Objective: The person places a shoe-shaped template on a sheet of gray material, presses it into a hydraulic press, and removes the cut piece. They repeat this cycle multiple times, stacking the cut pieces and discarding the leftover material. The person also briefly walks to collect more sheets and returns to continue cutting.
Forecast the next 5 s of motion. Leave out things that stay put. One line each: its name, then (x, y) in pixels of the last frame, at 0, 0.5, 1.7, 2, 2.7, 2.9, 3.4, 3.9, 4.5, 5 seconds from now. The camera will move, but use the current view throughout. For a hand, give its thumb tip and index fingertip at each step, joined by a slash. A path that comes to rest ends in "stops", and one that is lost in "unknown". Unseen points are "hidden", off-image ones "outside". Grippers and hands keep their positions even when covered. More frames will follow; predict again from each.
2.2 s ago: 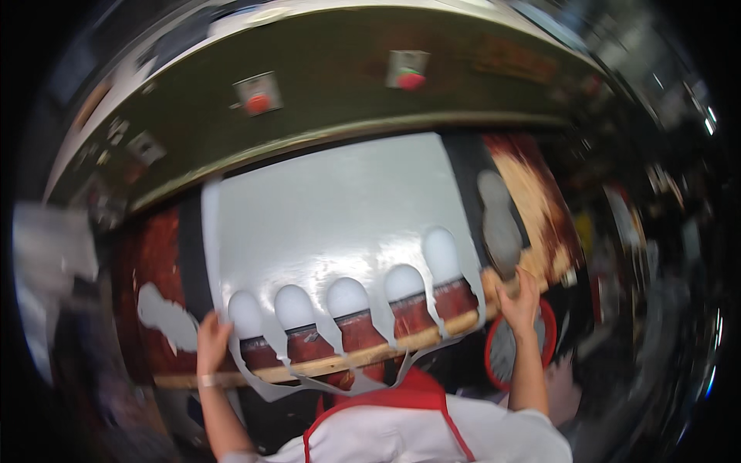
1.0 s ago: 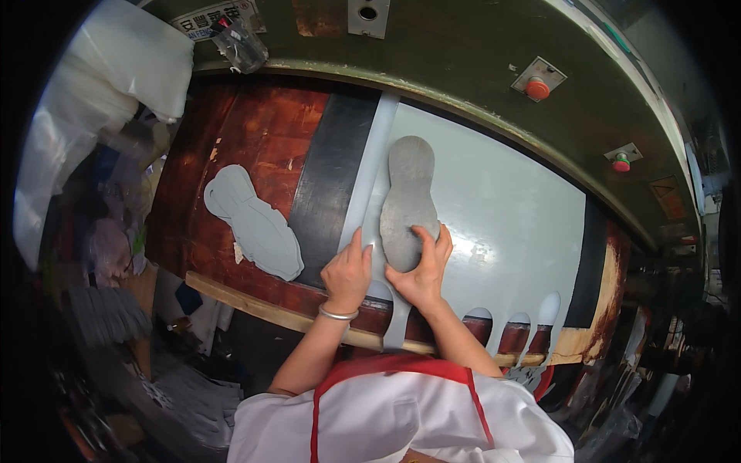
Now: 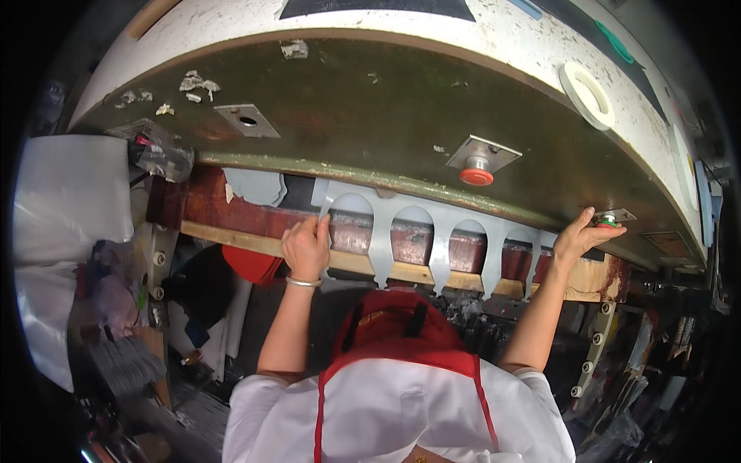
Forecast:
shoe-shaped cutting die: (384, 192) (384, 192) (427, 252) (421, 249) (421, 249) (421, 249) (396, 308) (444, 371) (455, 355) (455, 355)
gray material sheet: (434, 220) (436, 225) (436, 296) (430, 325) (416, 360) (415, 355) (426, 375) (392, 396) (411, 358) (412, 339)
wooden sliding press table: (405, 249) (389, 221) (383, 368) (384, 342) (385, 338) (385, 334) (363, 400) (353, 433) (365, 383) (381, 355)
left hand: (327, 217)/(318, 230) (336, 230)/(330, 239) (310, 357)/(304, 361) (302, 343)/(300, 346) (292, 343)/(289, 346) (290, 343)/(289, 345) (284, 406)/(278, 406) (279, 432)/(277, 431) (282, 370)/(278, 368) (281, 339)/(277, 337)
right hand: (588, 206)/(621, 229) (513, 270)/(515, 265) (405, 327)/(437, 284) (561, 301)/(602, 302) (469, 385)/(494, 368) (463, 380)/(470, 374) (369, 408)/(398, 393) (411, 446)/(444, 437) (589, 363)/(619, 372) (524, 376)/(550, 376)

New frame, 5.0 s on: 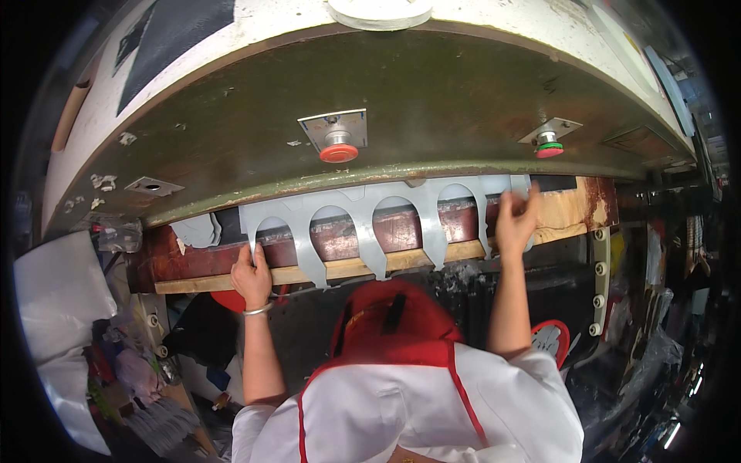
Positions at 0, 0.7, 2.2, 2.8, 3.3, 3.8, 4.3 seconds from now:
shoe-shaped cutting die: (415, 183) (397, 216) hidden (441, 187) (445, 239) (496, 228) (492, 183)
gray material sheet: (376, 203) (372, 249) (362, 208) (385, 229) (386, 269) (388, 268) (373, 230)
wooden sliding press table: (370, 249) (371, 319) (381, 252) (385, 276) (389, 357) (394, 367) (382, 286)
left hand: (257, 247)/(256, 251) (263, 313)/(271, 320) (240, 243)/(251, 252) (240, 278)/(250, 285) (255, 344)/(267, 354) (261, 357)/(273, 366) (245, 271)/(255, 282)
right hand: (500, 190)/(531, 185) (406, 273)/(429, 221) (508, 137)/(567, 136) (517, 239)/(523, 235) (445, 298)/(479, 257) (487, 276)/(527, 241) (523, 119)/(578, 120)

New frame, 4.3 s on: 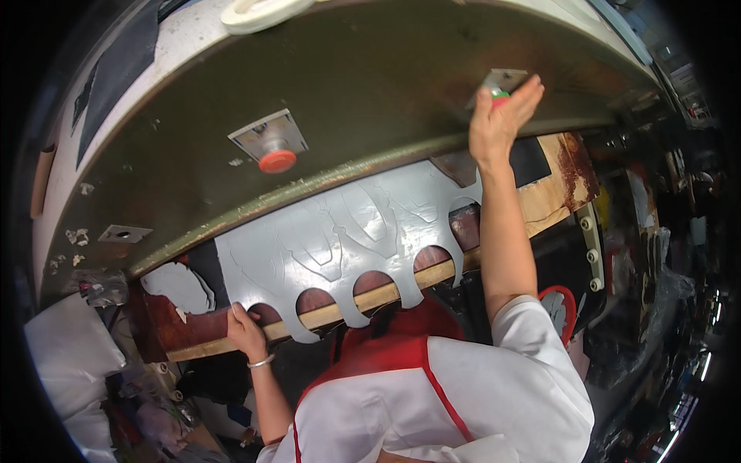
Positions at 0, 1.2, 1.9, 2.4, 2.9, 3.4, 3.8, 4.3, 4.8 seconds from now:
gray material sheet: (347, 237) (300, 237) stops
wooden sliding press table: (370, 289) (202, 265) stops
left hand: (234, 303)/(246, 310) (269, 389)/(270, 385) (185, 392)/(178, 395) (187, 390)/(181, 395) (190, 389)/(182, 393) (186, 409)/(175, 410) (238, 368)/(228, 358) (250, 239)/(238, 227) (222, 243)/(217, 234)
right hand: (477, 94)/(536, 84) (215, 292)/(203, 263) (229, 286)/(205, 257) (230, 286)/(205, 257) (234, 285)/(206, 257) (225, 311)/(195, 288) (327, 375)/(335, 356) (405, 384)/(418, 371) (468, 384)/(461, 389)

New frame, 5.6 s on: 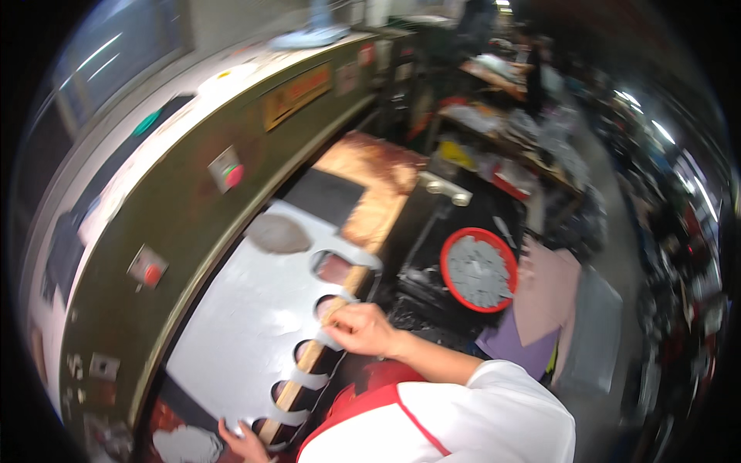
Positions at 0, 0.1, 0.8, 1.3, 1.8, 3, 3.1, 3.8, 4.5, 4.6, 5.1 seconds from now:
shoe-shaped cutting die: (276, 234) (276, 234) (276, 226) (347, 203) (355, 210) stops
wooden sliding press table: (318, 341) (321, 359) (348, 332) stops
bunch of gray insole cutouts: hidden hidden hidden hidden hidden (305, 307) (304, 307) (264, 325) (270, 330) (258, 329) (173, 333)
left hand: (237, 422)/(219, 418) (240, 427)/(222, 422) (270, 339)/(252, 324) (271, 284)/(261, 264) (328, 294)/(314, 260) (300, 328)/(306, 297) (300, 329)/(305, 296) (256, 344)/(271, 317) (284, 352)/(277, 337) (259, 337)/(255, 330) (190, 355)/(181, 329)
right hand: (330, 327)/(338, 324) (331, 313)/(333, 302) (311, 253)/(304, 227) (358, 248)/(359, 221) (340, 273)/(324, 259) (343, 299)/(343, 301) (344, 297)/(344, 299) (307, 343)/(283, 317) (296, 333)/(281, 308) (297, 328)/(284, 303) (285, 374)/(299, 374)

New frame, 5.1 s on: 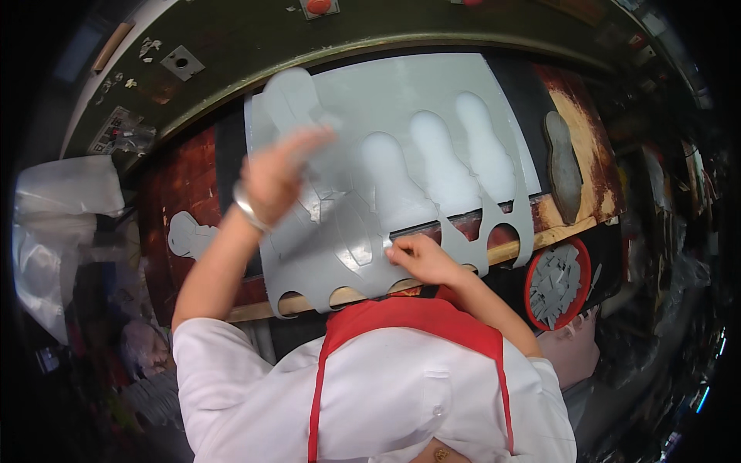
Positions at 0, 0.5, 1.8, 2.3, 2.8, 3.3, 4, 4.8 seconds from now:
shoe-shaped cutting die: (564, 166) (564, 166) (564, 166) (564, 166) (564, 166) (552, 169) (539, 172) (501, 158)
gray material sheet: (388, 174) (378, 168) (381, 156) (381, 156) (381, 156) (381, 156) (384, 167) (383, 168)
stack of gray insole cutouts: (191, 236) (191, 236) (191, 236) (191, 236) (206, 248) (195, 286) stops
bunch of gray insole cutouts: (303, 133) (346, 227) (137, 217) (185, 252) (198, 245) (193, 285) stops
left hand: (300, 168)/(316, 134) (346, 239)/(358, 214) (148, 207)/(154, 200) (219, 258)/(221, 235) (232, 215)/(229, 217) (230, 210)/(229, 212) (281, 218)/(265, 197) (303, 221)/(283, 197)
right hand: (386, 253)/(396, 261) (396, 217)/(398, 248) (391, 254)/(382, 247) (412, 234)/(405, 228) (421, 213)/(416, 208) (555, 191)/(565, 179) (534, 216)/(564, 190) (498, 215)/(523, 178)

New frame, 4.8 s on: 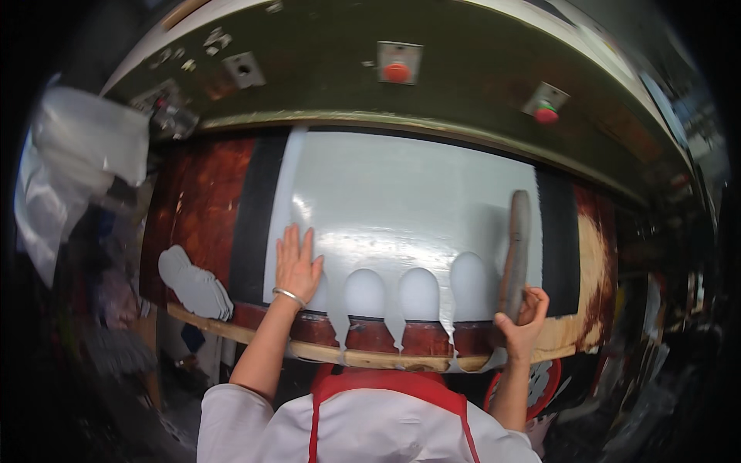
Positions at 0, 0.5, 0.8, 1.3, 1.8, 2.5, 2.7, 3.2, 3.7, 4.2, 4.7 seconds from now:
shoe-shaped cutting die: (515, 257) (360, 196) (358, 194) (358, 194) (359, 183) (361, 166) (353, 173) (394, 172) (394, 129) stops
gray material sheet: (405, 231) (427, 230) (429, 230) (405, 197) (425, 183) (422, 195) (433, 210) (435, 214) (406, 184) (403, 168) (416, 193)
wooden sliding press table: (382, 341) (382, 341) (369, 344) (376, 277) (394, 230) (367, 306) (390, 330) (384, 327) (375, 264) (376, 230) (373, 281)
left hand: (318, 259)/(307, 230) (316, 255)/(301, 225) (315, 235)/(306, 205) (300, 199)/(290, 208) (310, 185)/(307, 193) (303, 260)/(300, 268) (293, 281)/(294, 294) (290, 273)/(287, 288) (292, 188)/(289, 204) (289, 163)/(287, 179) (277, 222)/(277, 237)
right hand: (497, 315)/(530, 287) (327, 238)/(347, 207) (355, 214)/(397, 174) (554, 99)/(588, 118) (473, 210)/(481, 209) (343, 205)/(356, 157) (342, 217)/(360, 164) (386, 219)/(408, 171) (532, 85)/(570, 104) (461, 182)/(470, 170) (433, 179)/(453, 155)

